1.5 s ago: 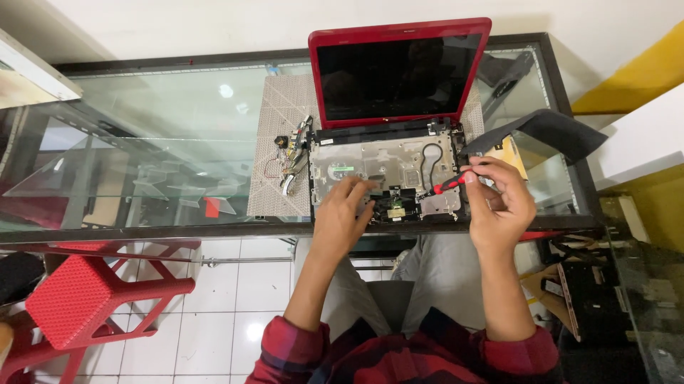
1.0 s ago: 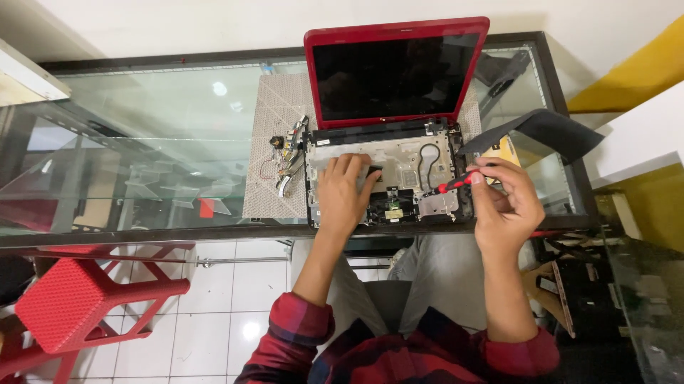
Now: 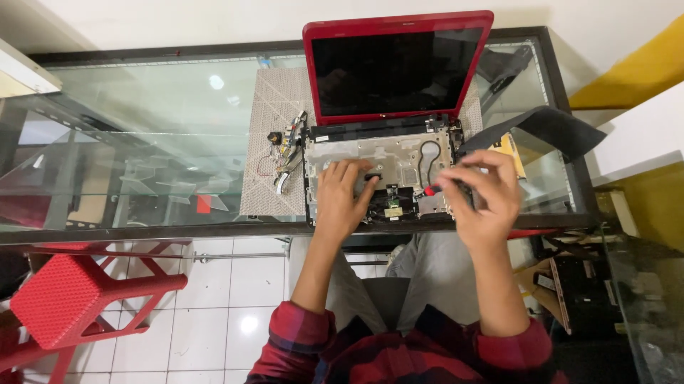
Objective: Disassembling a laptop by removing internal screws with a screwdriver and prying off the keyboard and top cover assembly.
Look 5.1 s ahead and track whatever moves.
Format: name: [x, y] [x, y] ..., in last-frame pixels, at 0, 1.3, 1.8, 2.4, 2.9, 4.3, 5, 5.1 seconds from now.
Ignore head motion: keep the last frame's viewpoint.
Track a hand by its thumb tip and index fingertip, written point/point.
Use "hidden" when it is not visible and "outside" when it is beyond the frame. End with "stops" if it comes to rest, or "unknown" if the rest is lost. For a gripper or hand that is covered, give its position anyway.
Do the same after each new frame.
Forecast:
red and black screwdriver: [441, 186] [437, 183] [434, 184] [439, 183] [454, 182] [461, 169] [444, 165] [443, 165]
left hand: [375, 180]/[370, 171] [375, 181]/[371, 173] [375, 181]/[370, 173] [354, 200]/[355, 191] [375, 228]/[368, 210] [371, 231]/[365, 217] [358, 197]/[356, 184] [357, 198]/[353, 183]
right hand: [443, 173]/[447, 170] [441, 175]/[444, 166] [429, 186]/[434, 176] [456, 172]/[451, 157] [485, 175]/[489, 158] [494, 176]/[502, 175] [470, 177]/[478, 177] [470, 177]/[478, 176]

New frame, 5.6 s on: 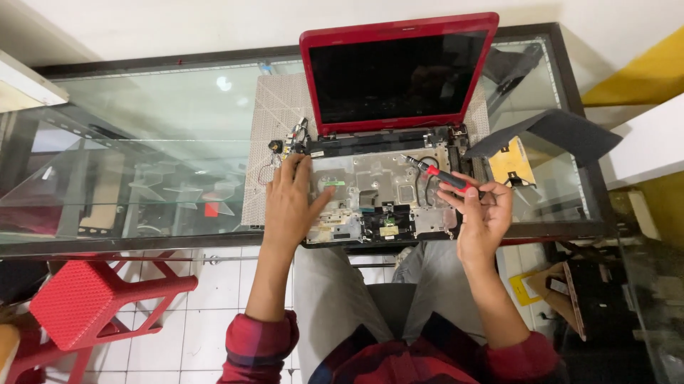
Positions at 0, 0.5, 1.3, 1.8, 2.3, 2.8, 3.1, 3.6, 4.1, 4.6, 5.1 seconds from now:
red and black screwdriver: [445, 177] [438, 195] [443, 196] [443, 196] [442, 194] [441, 196] [461, 183] [465, 119] [467, 117] [465, 117] [460, 116]
left hand: [334, 189]/[309, 162] [332, 189]/[319, 164] [371, 257]/[373, 243] [377, 251]/[376, 232] [413, 200]/[416, 185] [414, 163]/[428, 139] [412, 163]/[423, 143] stops
right hand: [476, 190]/[484, 190] [474, 192]/[480, 188] [477, 195]/[478, 193] [476, 195]/[479, 194] [481, 193]/[486, 190] [478, 194]/[481, 192] [499, 181]/[496, 176] [482, 110]/[483, 106] [487, 105]/[485, 103] [482, 104]/[481, 101] [473, 104]/[468, 92]

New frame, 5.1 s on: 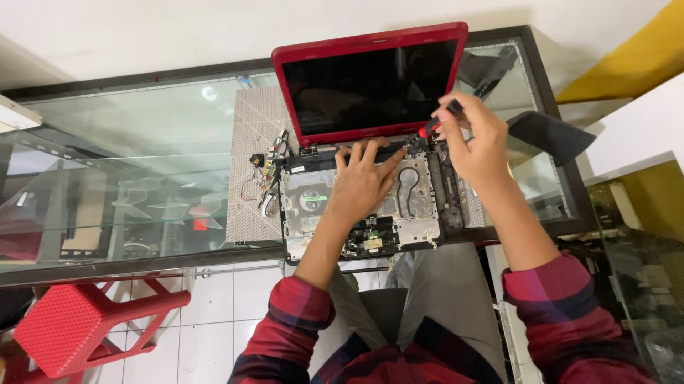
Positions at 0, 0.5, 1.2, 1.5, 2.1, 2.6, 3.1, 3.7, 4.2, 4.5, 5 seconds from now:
red and black screwdriver: [434, 123] [418, 114] [419, 116] [415, 121] [418, 124] [418, 124] [418, 123] [416, 118] [419, 114] stops
left hand: [393, 172]/[401, 154] [392, 171]/[399, 153] [412, 136]/[418, 120] [415, 139]/[421, 121] [420, 141]/[424, 111] [421, 144]/[421, 126] [421, 144]/[422, 128] [418, 141]/[419, 120] [410, 135]/[418, 119] [415, 141]/[416, 130] [416, 139]/[419, 120]
right hand: [446, 111]/[440, 99] [423, 100]/[414, 87] [416, 109]/[413, 91] [416, 103]/[408, 97] [418, 108]/[412, 94] [416, 107]/[409, 94] [418, 99]/[409, 83] [417, 99]/[408, 80] [423, 100]/[414, 75] [415, 106]/[408, 90] [426, 104]/[427, 78]

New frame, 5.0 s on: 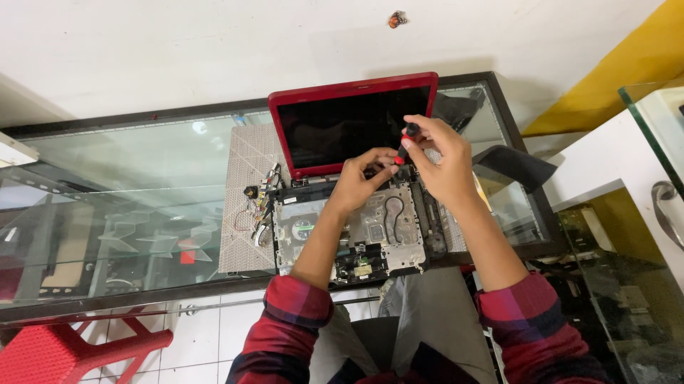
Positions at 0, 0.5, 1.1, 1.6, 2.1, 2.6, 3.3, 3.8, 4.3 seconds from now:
red and black screwdriver: [404, 150] [441, 152] [462, 191] [455, 216] [528, 213] [531, 214] [519, 208] stops
laptop top cover with keyboard: [348, 229] [343, 225] [342, 226] [345, 227] [347, 229] [345, 228] [339, 234] [333, 247] [338, 225]
left hand: [399, 170]/[401, 153] [385, 175]/[396, 169] [376, 187]/[377, 180] [381, 185]/[378, 176] [274, 244]/[249, 236] [277, 254]/[257, 256] [285, 267]/[271, 273] [269, 271]/[257, 271] [269, 238]/[254, 235]
right hand: [406, 139]/[406, 117] [450, 143]/[460, 122] [480, 184]/[491, 169] [474, 204]/[483, 192] [559, 220]/[561, 226] [547, 228]/[555, 232] [532, 225]/[533, 222] [473, 230]/[476, 226] [449, 220]/[441, 197]

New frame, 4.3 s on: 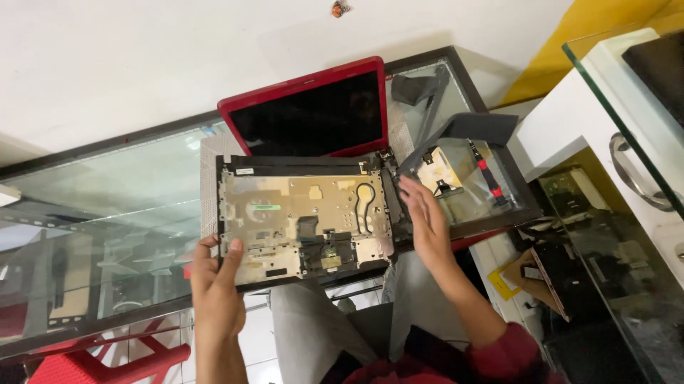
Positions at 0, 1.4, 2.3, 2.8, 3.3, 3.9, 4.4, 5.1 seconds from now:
laptop top cover with keyboard: [303, 221] [382, 218] [290, 167] [318, 191] [314, 197] [321, 197] [317, 200] [310, 203]
left hand: [234, 242]/[221, 242] [385, 299]/[386, 286] [214, 201]/[198, 193] [249, 217]/[242, 215] [245, 226]/[243, 225] [256, 221]/[247, 220] [244, 225]/[238, 222] [245, 236]/[235, 232]
right hand: [410, 201]/[403, 180] [372, 144]/[352, 127] [386, 134]/[382, 131] [402, 159]/[403, 148] [380, 156]/[387, 141] [380, 155]/[384, 141] [393, 165]/[393, 147] [395, 182]/[398, 158]

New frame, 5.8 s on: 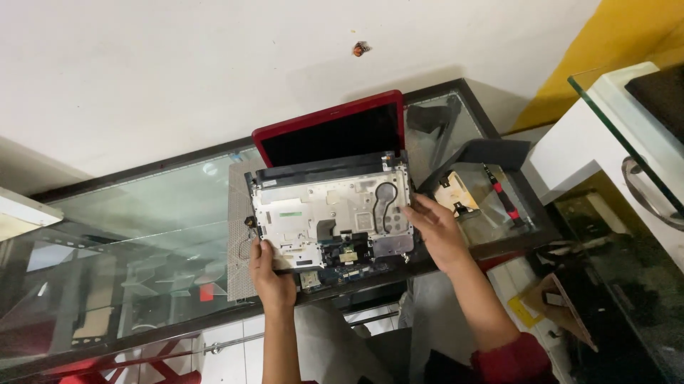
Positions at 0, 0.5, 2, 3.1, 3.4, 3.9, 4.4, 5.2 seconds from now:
laptop top cover with keyboard: [332, 214] [283, 201] [347, 218] stops
black flexible sheet: [483, 153] [483, 153] [356, 194] [397, 172] [385, 197] [396, 193] [381, 195] [385, 202]
left hand: [263, 245]/[268, 231] [243, 245]/[248, 232] [277, 253]/[275, 235] stops
right hand: [404, 212]/[407, 193] [465, 200]/[462, 183] [307, 209]/[286, 194] [406, 184]/[402, 167] [346, 226]/[330, 215] [359, 232]/[348, 225] [330, 242]/[326, 231] [347, 220]/[337, 200]

